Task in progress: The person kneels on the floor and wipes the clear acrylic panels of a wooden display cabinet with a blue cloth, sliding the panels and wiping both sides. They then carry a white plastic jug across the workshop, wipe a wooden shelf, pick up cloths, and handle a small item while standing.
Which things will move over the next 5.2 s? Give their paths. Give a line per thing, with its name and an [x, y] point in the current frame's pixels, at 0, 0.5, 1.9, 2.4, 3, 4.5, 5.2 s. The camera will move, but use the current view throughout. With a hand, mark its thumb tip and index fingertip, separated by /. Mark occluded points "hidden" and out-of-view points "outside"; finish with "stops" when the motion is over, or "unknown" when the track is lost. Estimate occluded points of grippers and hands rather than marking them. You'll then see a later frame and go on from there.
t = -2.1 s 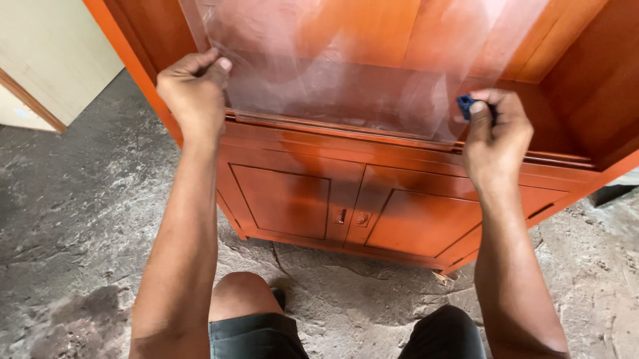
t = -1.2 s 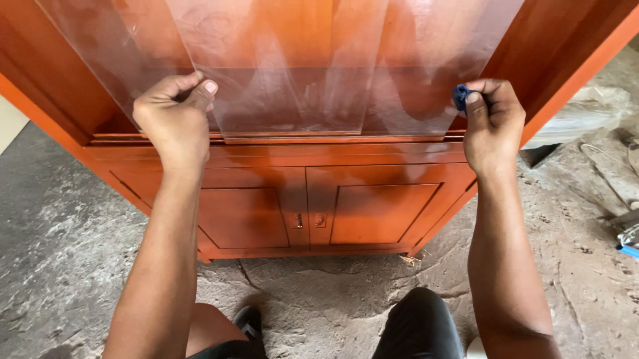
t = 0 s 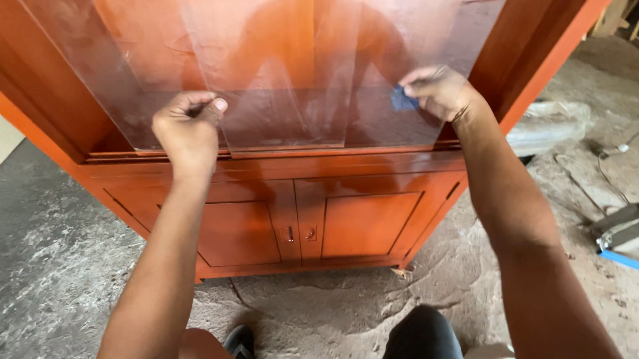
small blue cloth: [403, 98] [371, 130] [458, 2] [470, 60] [380, 111] [247, 73] outside
clear acrylic sliding panel: [334, 68] [338, 57] [330, 56] [333, 48] [339, 50] outside outside
left hand: [221, 102]/[215, 96] [220, 102]/[215, 99] [220, 102]/[212, 98] [222, 100]/[211, 95] [225, 117]/[213, 107] [214, 125]/[206, 114] [231, 114]/[227, 95]
right hand: [407, 90]/[403, 85] [385, 117]/[375, 118] outside/[488, 10] [488, 55]/[490, 52] [388, 127]/[380, 104] [271, 128]/[248, 82] outside

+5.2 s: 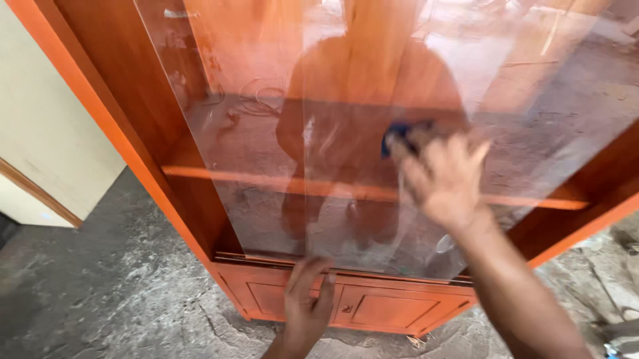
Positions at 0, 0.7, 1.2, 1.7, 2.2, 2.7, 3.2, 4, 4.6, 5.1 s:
small blue cloth: [401, 138] outside outside [319, 143] [328, 103] outside [322, 26] outside outside outside
left hand: [327, 279]/[326, 266] outside outside outside outside outside outside outside outside outside
right hand: [407, 173]/[394, 148] outside outside [335, 146]/[341, 151] [331, 95]/[332, 94] outside [332, 27]/[322, 15] outside outside outside

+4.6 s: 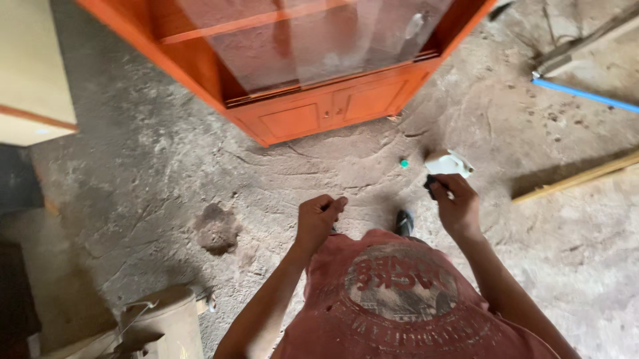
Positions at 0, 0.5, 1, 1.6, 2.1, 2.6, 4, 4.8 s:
small blue cloth: [430, 184] [479, 191] [441, 186] hidden hidden hidden hidden hidden
white plastic jug: [448, 166] [448, 166] [448, 166] [448, 166] [454, 170] [410, 200] [397, 328] [388, 329]
green jug cap: [404, 164] [404, 164] [404, 164] [437, 170] [470, 176] [433, 197] [402, 308] [391, 306]
left hand: [344, 201]/[340, 211] [406, 206]/[405, 201] [434, 201]/[431, 198] [430, 175]/[427, 164] [457, 173]/[459, 171] [420, 213]/[415, 208] [405, 342]/[394, 338] [398, 350]/[387, 346]
right hand: [436, 183]/[433, 177] [485, 186]/[475, 182] [442, 183]/[439, 183] [400, 176]/[401, 168] [467, 169]/[471, 162] [434, 201]/[436, 192] [417, 327]/[404, 311] [407, 320]/[387, 313]

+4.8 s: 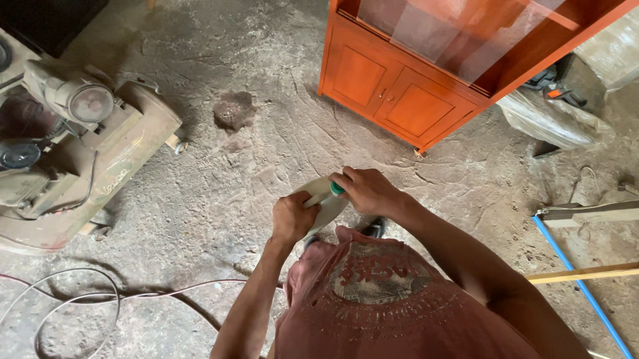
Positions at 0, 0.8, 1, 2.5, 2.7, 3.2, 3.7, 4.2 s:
small blue cloth: hidden hidden hidden [154, 225] [111, 244] outside outside outside
white plastic jug: [319, 202] [308, 199] [301, 199] outside outside outside outside outside
green jug cap: [336, 187] [325, 181] [323, 181] outside outside outside outside outside
left hand: [318, 207]/[313, 202] [308, 204]/[302, 199] [308, 203]/[302, 198] outside outside outside outside outside
right hand: [341, 198]/[333, 181] [330, 191]/[324, 171] [326, 189]/[321, 169] [151, 221]/[141, 223] [103, 243]/[96, 247] outside outside outside

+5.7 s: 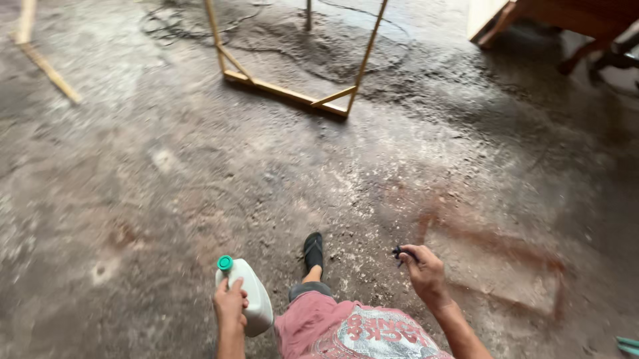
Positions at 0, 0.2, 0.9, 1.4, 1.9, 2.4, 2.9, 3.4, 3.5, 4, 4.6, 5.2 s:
small blue cloth: [399, 254] [412, 218] [452, 192] [488, 146] [505, 79] [520, 58] [467, 39] [456, 25] [454, 23] [432, 36] [423, 104] [390, 227]
white plastic jug: [246, 294] [266, 240] [301, 184] [332, 137] [407, 84] [426, 49] [394, 64] [416, 79] [422, 82] [437, 117] [472, 211] [498, 274]
green jug cap: [226, 263] [259, 217] [298, 153] [324, 108] [411, 55] [433, 30] [391, 48] [407, 67] [417, 72] [423, 106] [446, 211] [489, 294]
left hand: [241, 278]/[235, 274] [268, 238]/[258, 229] [303, 170]/[294, 167] [341, 127]/[341, 133] [415, 76]/[410, 70] [432, 45]/[422, 41] [399, 57]/[385, 57] [418, 78]/[407, 84] [426, 83]/[416, 89] [442, 116]/[436, 128] [470, 212]/[473, 218] [505, 284]/[505, 291]
right hand: [402, 254]/[402, 246] [413, 221]/[413, 213] [457, 193]/[459, 188] [495, 145]/[497, 142] [510, 85]/[510, 75] [524, 59]/[524, 55] [471, 40]/[467, 40] [459, 25]/[455, 27] [455, 21]/[451, 22] [427, 27]/[427, 39] [417, 100]/[414, 107] [386, 228]/[384, 232]

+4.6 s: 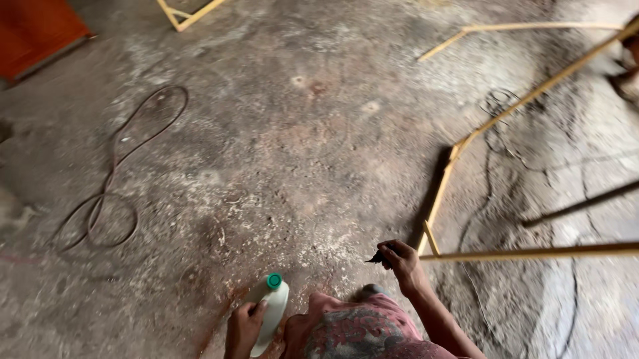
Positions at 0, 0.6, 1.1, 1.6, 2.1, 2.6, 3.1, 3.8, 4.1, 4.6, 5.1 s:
small blue cloth: [379, 256] [263, 196] [203, 181] [115, 189] outside outside outside outside outside outside outside
white plastic jug: [267, 311] [202, 323] [144, 311] outside outside outside outside outside outside outside outside
green jug cap: [274, 280] [189, 304] [102, 307] outside outside outside outside outside outside outside outside
left hand: [265, 303]/[260, 313] [190, 320]/[186, 325] [124, 332]/[127, 336] outside outside outside outside outside outside outside outside
right hand: [383, 247]/[377, 248] [262, 189]/[262, 193] [197, 172]/[197, 176] [103, 183]/[106, 185] outside outside outside outside outside outside outside

